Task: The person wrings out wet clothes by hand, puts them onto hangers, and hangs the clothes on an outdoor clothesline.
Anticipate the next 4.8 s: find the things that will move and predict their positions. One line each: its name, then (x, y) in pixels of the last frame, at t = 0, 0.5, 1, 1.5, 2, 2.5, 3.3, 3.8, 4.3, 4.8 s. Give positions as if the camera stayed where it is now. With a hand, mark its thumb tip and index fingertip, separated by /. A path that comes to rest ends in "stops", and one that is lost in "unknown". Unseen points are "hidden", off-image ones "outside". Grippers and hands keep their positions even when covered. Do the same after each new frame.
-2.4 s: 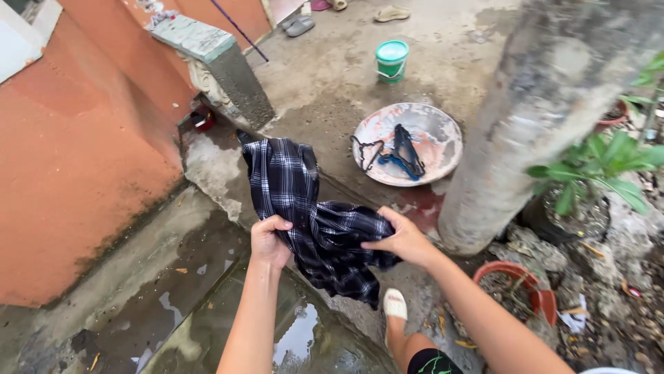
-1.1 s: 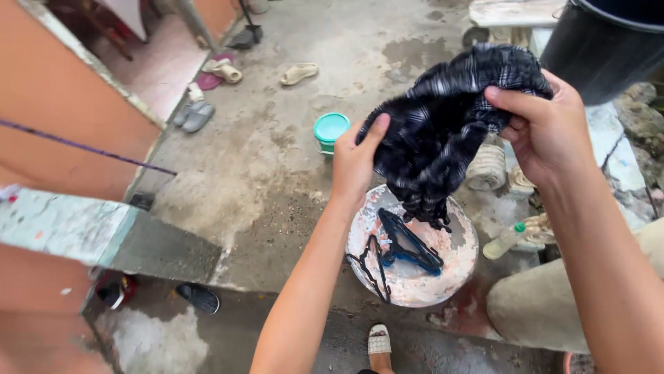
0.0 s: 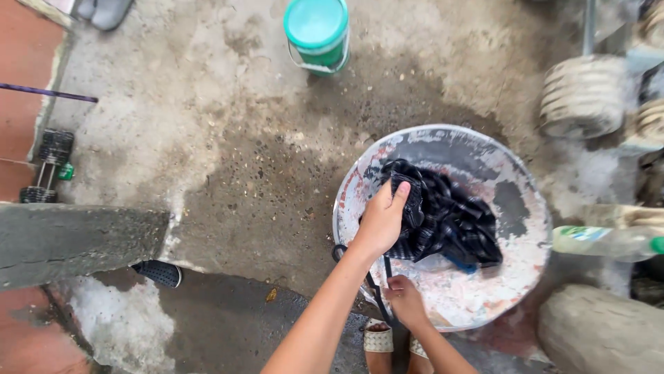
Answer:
black plaid pants: (441, 216) (443, 219) (471, 277) outside outside outside (571, 373) (564, 373) outside outside
black plastic hanger: (373, 283) (404, 283) (483, 298) hidden hidden hidden hidden hidden hidden hidden
left hand: (408, 183)/(413, 187) (391, 196)/(386, 199) (467, 192)/(459, 178) outside outside outside unknown
right hand: (388, 289)/(393, 278) (414, 315)/(413, 301) (475, 326)/(474, 315) outside/(642, 359) (647, 360)/(625, 328) outside outside outside outside unknown

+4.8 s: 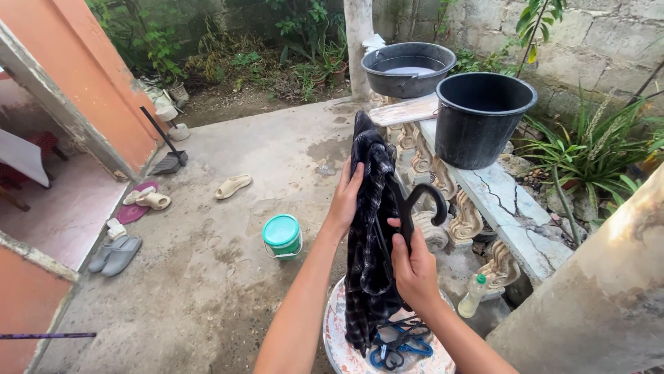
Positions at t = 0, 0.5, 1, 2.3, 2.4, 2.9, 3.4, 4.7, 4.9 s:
black plaid pants: (368, 244) (395, 186) (393, 261) (350, 261) (358, 259) (408, 252) (393, 250) (387, 241) (393, 242)
black plastic hanger: (403, 218) (424, 181) (434, 155) (389, 171) (399, 162) (419, 147) (435, 147) (375, 162) (362, 153)
left hand: (359, 167)/(358, 156) (404, 241)/(405, 238) (377, 224)/(365, 226) (304, 201)/(310, 203) (312, 225)/(304, 221) (329, 225)/(330, 230) (341, 206)/(333, 197) (335, 201)/(322, 186) (328, 193)/(312, 180)
right hand: (397, 240)/(393, 224) (424, 206)/(408, 198) (454, 129)/(433, 135) (354, 193)/(360, 184) (356, 182)/(365, 172) (365, 158)/(390, 141) (378, 158)/(402, 145) (447, 152)/(449, 152) (483, 128)/(483, 138)

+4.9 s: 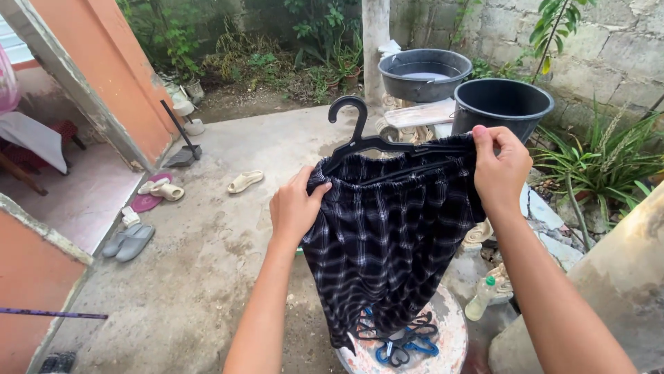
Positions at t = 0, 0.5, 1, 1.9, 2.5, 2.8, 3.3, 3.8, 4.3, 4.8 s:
black plaid pants: (389, 234) (386, 250) (366, 258) (413, 260) (413, 257) (403, 254) (433, 270) outside outside hidden
black plastic hanger: (363, 148) (375, 162) (371, 168) (403, 146) (421, 164) (401, 155) (454, 187) outside outside hidden
left hand: (329, 184)/(315, 172) (325, 189)/(318, 177) (322, 180)/(317, 173) (364, 174)/(340, 177) (381, 179)/(361, 181) (362, 175)/(341, 176) (383, 164)/(373, 165) (621, 272)/(599, 213) outside unknown
right hand: (478, 128)/(479, 139) (439, 175)/(436, 166) (399, 186)/(411, 178) (500, 161)/(507, 154) (519, 151)/(526, 156) (493, 172)/(500, 174) (520, 222)/(523, 205) outside unknown

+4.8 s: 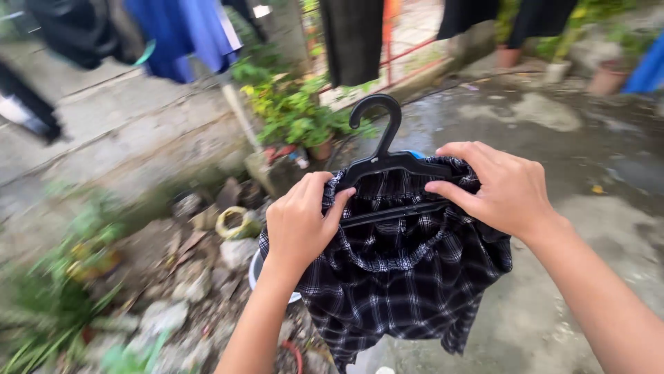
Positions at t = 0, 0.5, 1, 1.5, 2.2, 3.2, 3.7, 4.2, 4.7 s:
black plaid pants: (392, 286) (519, 218) (633, 194) outside outside outside outside (659, 3) outside
black plastic hanger: (384, 164) (575, 76) outside outside outside outside outside outside outside
black T-shirt on blue hanger: (539, 19) (539, 19) (539, 19) (539, 19) outside outside outside stops
bright blue flower top on hanger: (648, 68) (648, 68) (648, 68) (648, 68) (648, 68) (648, 68) (648, 68) outside outside
left hand: (352, 190)/(328, 180) (526, 98)/(507, 87) (657, 57)/(639, 44) outside outside outside outside outside outside
right hand: (431, 186)/(446, 155) (611, 114)/(632, 97) outside outside outside outside outside outside outside

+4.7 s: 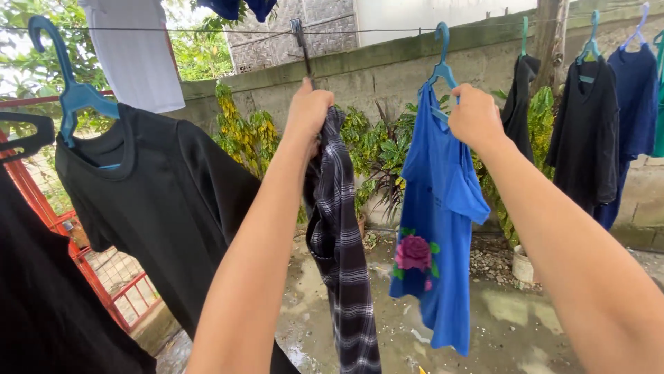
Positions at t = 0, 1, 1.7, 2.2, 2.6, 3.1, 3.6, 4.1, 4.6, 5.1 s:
black plaid pants: (337, 239) (394, 198) stops
black plastic hanger: (308, 73) (363, 88) (363, 88) (363, 88) (363, 88) (363, 88) (363, 88) hidden hidden hidden
black T-shirt on blue hanger: (166, 218) (184, 237) (173, 226) (137, 251) (246, 232) (246, 232) hidden hidden hidden hidden
bright blue flower top on hanger: (441, 208) (470, 213) stops
black tank top on hanger: (47, 301) (47, 301) outside outside outside hidden hidden hidden hidden hidden
black shorts on green hanger: (521, 104) (521, 104) (521, 104) (521, 104) (521, 104) (521, 104) (521, 104) (476, 170) (481, 161) (522, 126)
dark navy T-shirt on hanger: (583, 135) (583, 135) (583, 135) (583, 135) (583, 135) (583, 135) (583, 135) (577, 186) (548, 181) (554, 188)
left hand: (328, 104)/(305, 80) outside outside outside (247, 178)/(182, 126) (453, 222)/(438, 163) (507, 182)/(487, 141) (474, 104)/(438, 87) (464, 118)/(446, 76) (498, 130)/(475, 90)
right hand: (459, 106)/(456, 91) (150, 140)/(130, 100) (152, 138)/(136, 109) (172, 158)/(163, 113) (332, 180)/(333, 143) (464, 171)/(478, 137) (569, 155)/(582, 118) (551, 119)/(570, 94) (534, 111)/(534, 93) (531, 130)/(539, 105)

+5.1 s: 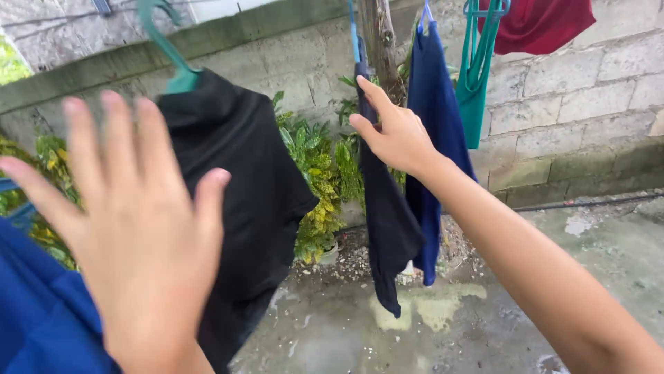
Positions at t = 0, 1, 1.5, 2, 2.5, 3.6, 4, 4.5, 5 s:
dark navy T-shirt on hanger: (386, 208) (187, 159) (187, 159) (187, 159) (187, 159) (316, 167) (344, 147) (371, 139) (365, 168)
dark blue shirt on purple hanger: (436, 135) (336, 103) (349, 75) (331, 77) (456, 95) (456, 95) (456, 95) (456, 95) hidden
teal tank top on hanger: (475, 83) (384, 67) (368, 69) (362, 66) (390, 63) hidden hidden hidden hidden
left hand: (230, 178)/(149, 108) (294, 43)/(280, 28) (315, 38)/(304, 22) (300, 39)/(289, 25) (311, 37)/(268, 14) (232, 97)/(217, 93) (258, 86)/(244, 81) (275, 108)/(242, 85) outside
right hand: (354, 123)/(363, 80) (370, 21)/outside (359, 3)/outside (353, 13)/outside (343, 8)/outside (268, 85)/(245, 51) (280, 66)/(262, 39) (291, 74)/(271, 43) (273, 85)/(252, 63)

